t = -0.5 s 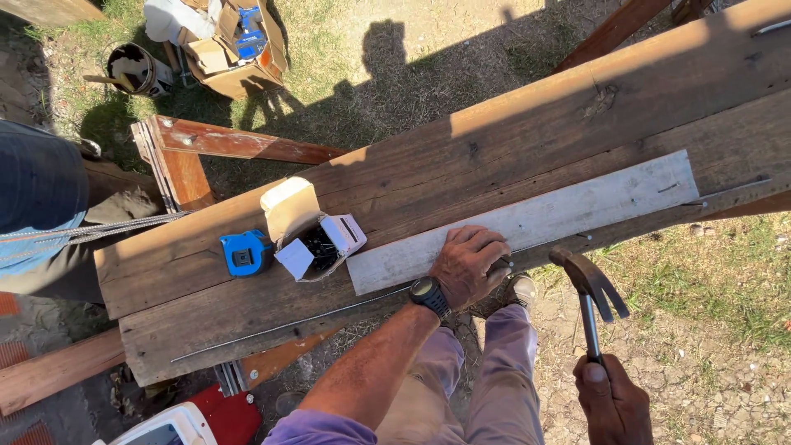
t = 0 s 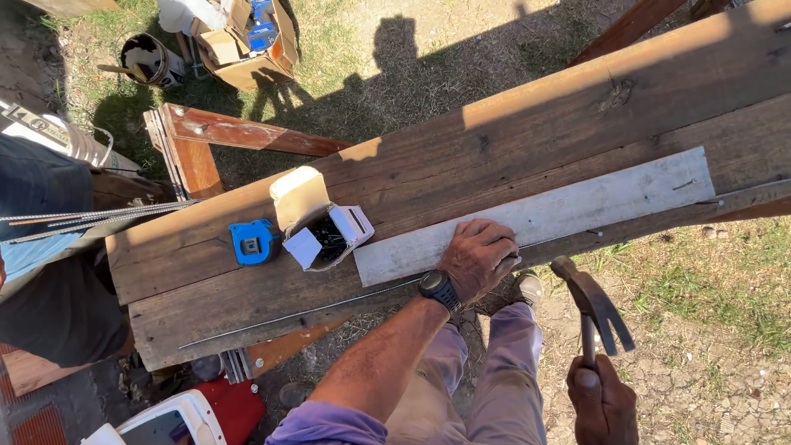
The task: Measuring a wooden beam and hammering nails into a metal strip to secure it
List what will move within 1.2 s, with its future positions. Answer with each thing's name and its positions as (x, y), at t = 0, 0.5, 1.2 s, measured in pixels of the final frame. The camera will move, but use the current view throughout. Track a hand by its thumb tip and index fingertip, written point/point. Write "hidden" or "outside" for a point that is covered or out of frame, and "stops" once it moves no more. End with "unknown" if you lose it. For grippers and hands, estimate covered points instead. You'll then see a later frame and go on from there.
claw hammer with metal shaft: (588, 329) (561, 309) (556, 304)
left hand: (514, 257)/(513, 252) (512, 263)/(512, 247) (483, 266)/(483, 212)
right hand: (580, 363)/(568, 378) (577, 357)/(568, 372) (566, 343)/(565, 362)

